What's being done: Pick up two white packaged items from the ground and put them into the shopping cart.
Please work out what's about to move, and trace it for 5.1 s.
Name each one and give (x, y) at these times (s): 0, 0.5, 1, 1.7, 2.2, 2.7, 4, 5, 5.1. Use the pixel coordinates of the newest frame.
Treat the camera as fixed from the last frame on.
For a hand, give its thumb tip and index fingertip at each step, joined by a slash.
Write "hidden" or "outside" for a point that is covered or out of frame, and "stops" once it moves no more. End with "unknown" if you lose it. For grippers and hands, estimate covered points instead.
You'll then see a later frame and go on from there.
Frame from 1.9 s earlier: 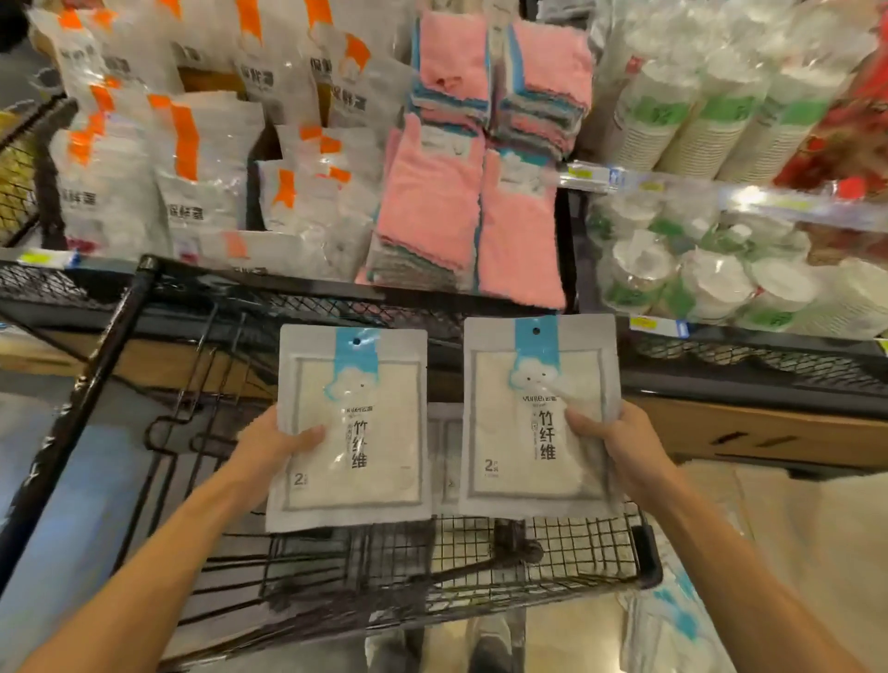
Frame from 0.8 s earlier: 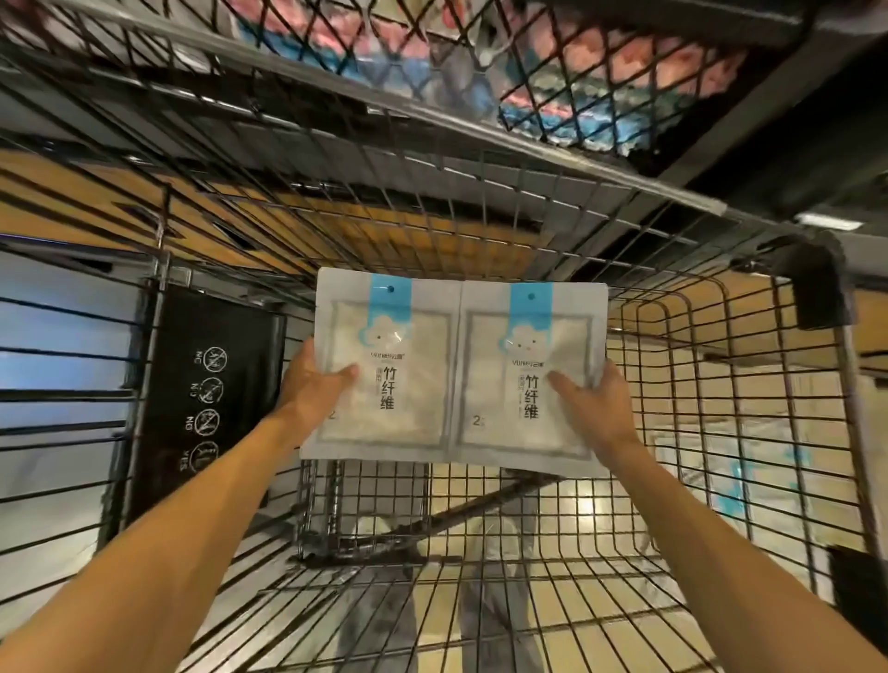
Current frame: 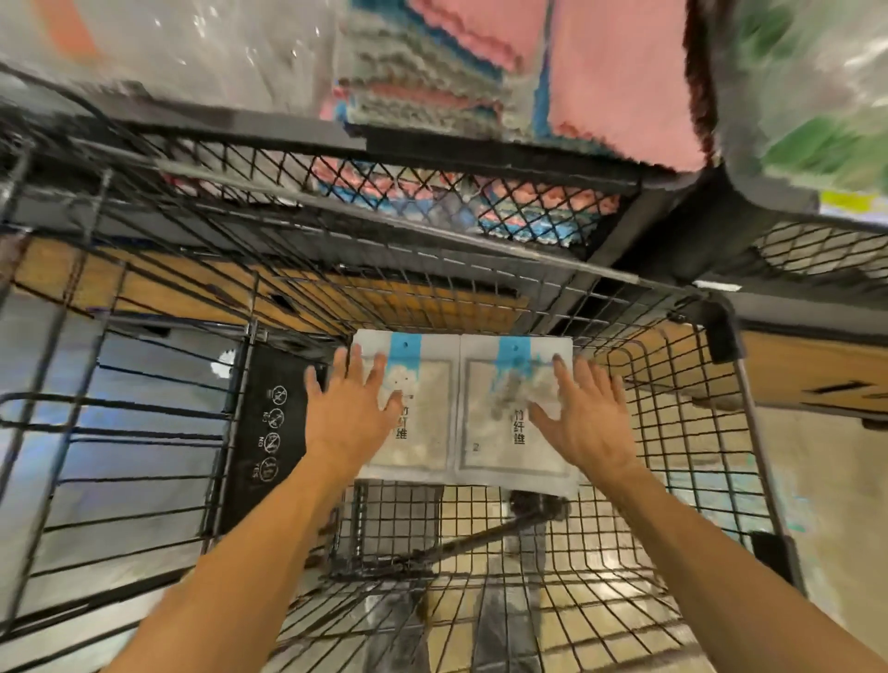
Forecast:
left hand: (395, 386)/(377, 347) (379, 171)/(312, 87) unknown
right hand: (527, 397)/(560, 351) (656, 254)/(700, 148) unknown

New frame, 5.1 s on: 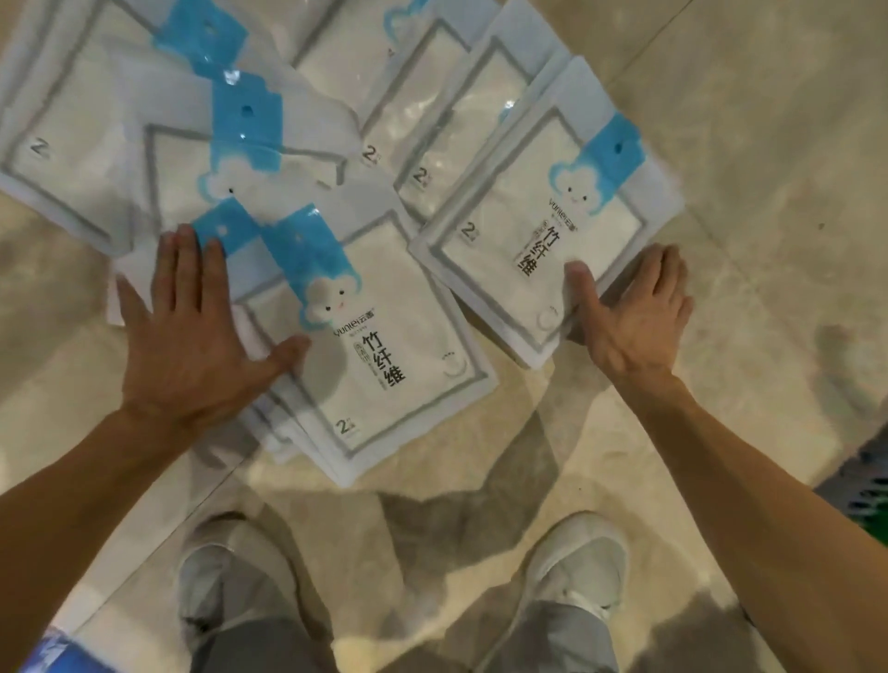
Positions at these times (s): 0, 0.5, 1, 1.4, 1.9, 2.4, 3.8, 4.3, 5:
white cloth packet with blue tab: (364, 330) (321, 265) (301, 237) (306, 225) (29, 5) hidden hidden hidden hidden
white cloth packet with blue tab: (549, 215) (564, 237) (572, 236) (573, 232) (724, 62) hidden hidden hidden hidden
left hand: (306, 335)/(211, 245) (255, 243)/(173, 218) (289, 232)/(191, 179) (282, 200)/(246, 164) outside unknown
right hand: (573, 267)/(662, 250) (574, 281)/(642, 243) (578, 286)/(601, 271) (579, 275)/(596, 243) (764, 89)/(773, 67) unknown

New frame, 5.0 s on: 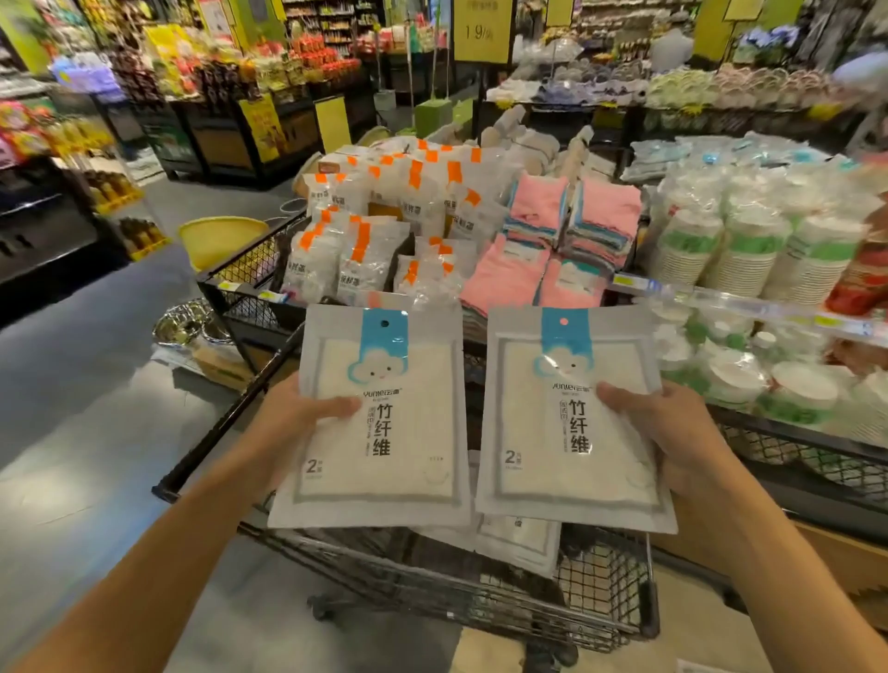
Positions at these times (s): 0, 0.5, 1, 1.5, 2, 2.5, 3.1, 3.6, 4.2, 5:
white cloth packet with blue tab: (377, 418) (437, 394) (443, 445) (447, 480) (451, 485) (453, 484) (449, 475) (449, 475) (449, 475) hidden
white cloth packet with blue tab: (574, 418) (568, 420) (535, 485) (518, 505) (520, 507) (521, 509) stops
left hand: (359, 406)/(353, 380) (420, 392)/(416, 378) (435, 439)/(434, 431) (441, 474)/(440, 471) (442, 477)/(424, 466) (439, 475)/(427, 457) (453, 425)/(442, 407) (499, 347)/(486, 328) (627, 295)/(617, 276) outside
right hand: (594, 389)/(600, 387) (588, 402)/(592, 403) (549, 470)/(555, 474) (528, 494)/(534, 493) (528, 496)/(549, 500) (530, 502)/(564, 491) (536, 442)/(560, 426) (582, 372)/(607, 358) (718, 333)/(789, 321) unknown

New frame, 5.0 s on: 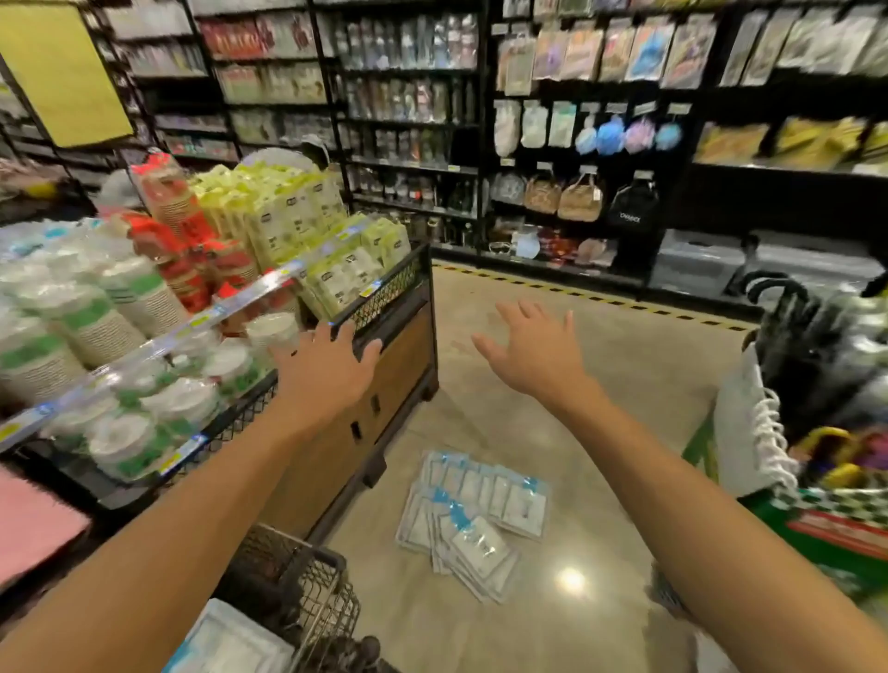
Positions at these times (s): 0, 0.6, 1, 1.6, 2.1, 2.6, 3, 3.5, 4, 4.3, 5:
white cloth packet with blue tab: (476, 543) (476, 543) (476, 543) (476, 543) (476, 543) (476, 543) (482, 529) (487, 516) (477, 501) (475, 495) (434, 402)
white cloth packet with blue tab: (523, 505) (523, 505) (523, 505) (523, 505) (523, 505) (523, 505) (528, 505) (528, 502) (531, 501) (527, 483) (493, 383)
left hand: (380, 336)/(350, 328) (517, 330)/(491, 319) (518, 329)/(501, 328) (487, 388)/(470, 389) (479, 474)/(462, 469) (481, 544)/(450, 543) (487, 547)/(454, 539) (480, 524)/(467, 519) (473, 507)/(466, 508) (467, 500)/(461, 500) (424, 409)/(415, 401)
right hand: (476, 328)/(499, 300) (619, 331)/(637, 315) (610, 325)/(630, 312) (559, 367)/(573, 355) (543, 437)/(554, 427) (534, 504)/(553, 491) (531, 517)/(552, 498) (536, 510)/(540, 504) (539, 499)/(539, 496) (532, 478)/(534, 478) (500, 372)/(500, 372)

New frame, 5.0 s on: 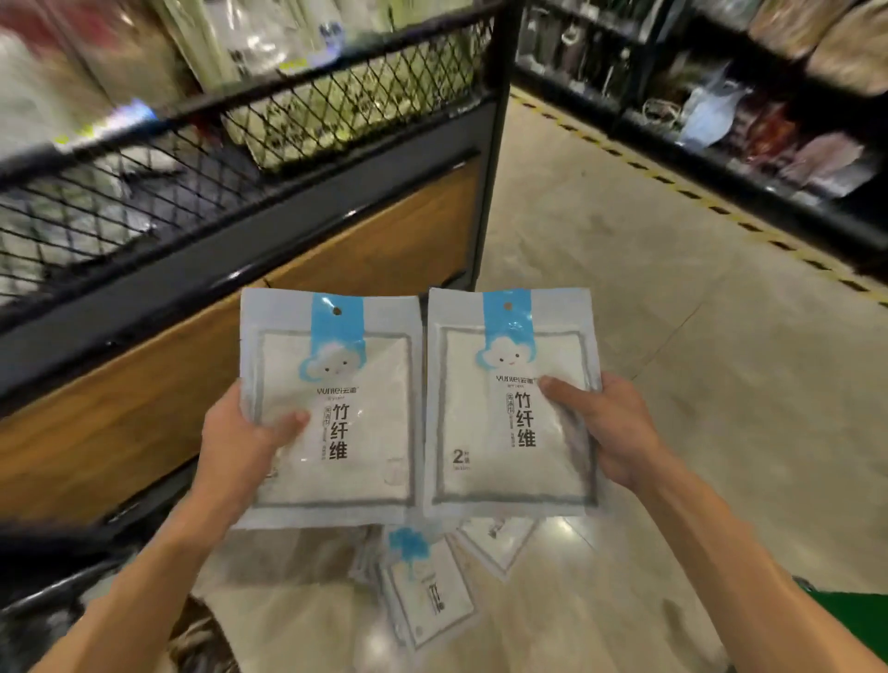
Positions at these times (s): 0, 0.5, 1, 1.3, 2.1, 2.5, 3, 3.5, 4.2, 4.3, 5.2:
white cloth packet with blue tab: (333, 409) hidden hidden hidden hidden hidden hidden hidden outside outside outside
white cloth packet with blue tab: (513, 402) hidden hidden hidden hidden hidden hidden hidden outside outside outside

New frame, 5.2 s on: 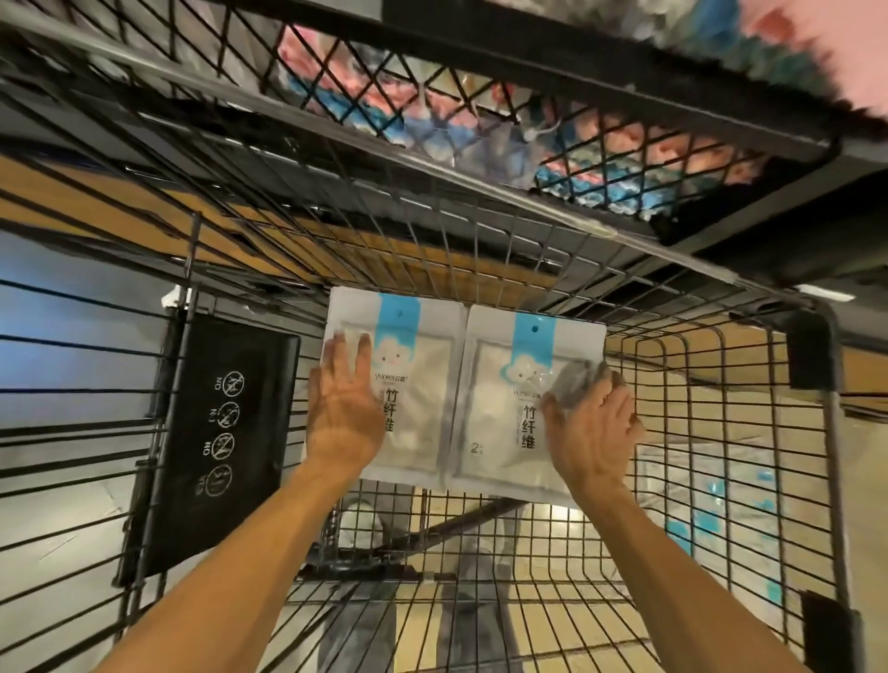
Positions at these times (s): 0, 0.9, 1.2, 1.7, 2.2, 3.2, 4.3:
white cloth packet with blue tab: (527, 402) (626, 500) (626, 500) (626, 500) (626, 500) hidden hidden
left hand: (374, 386)/(356, 328) (633, 204)/(545, 38) unknown
right hand: (542, 393)/(603, 371) outside unknown

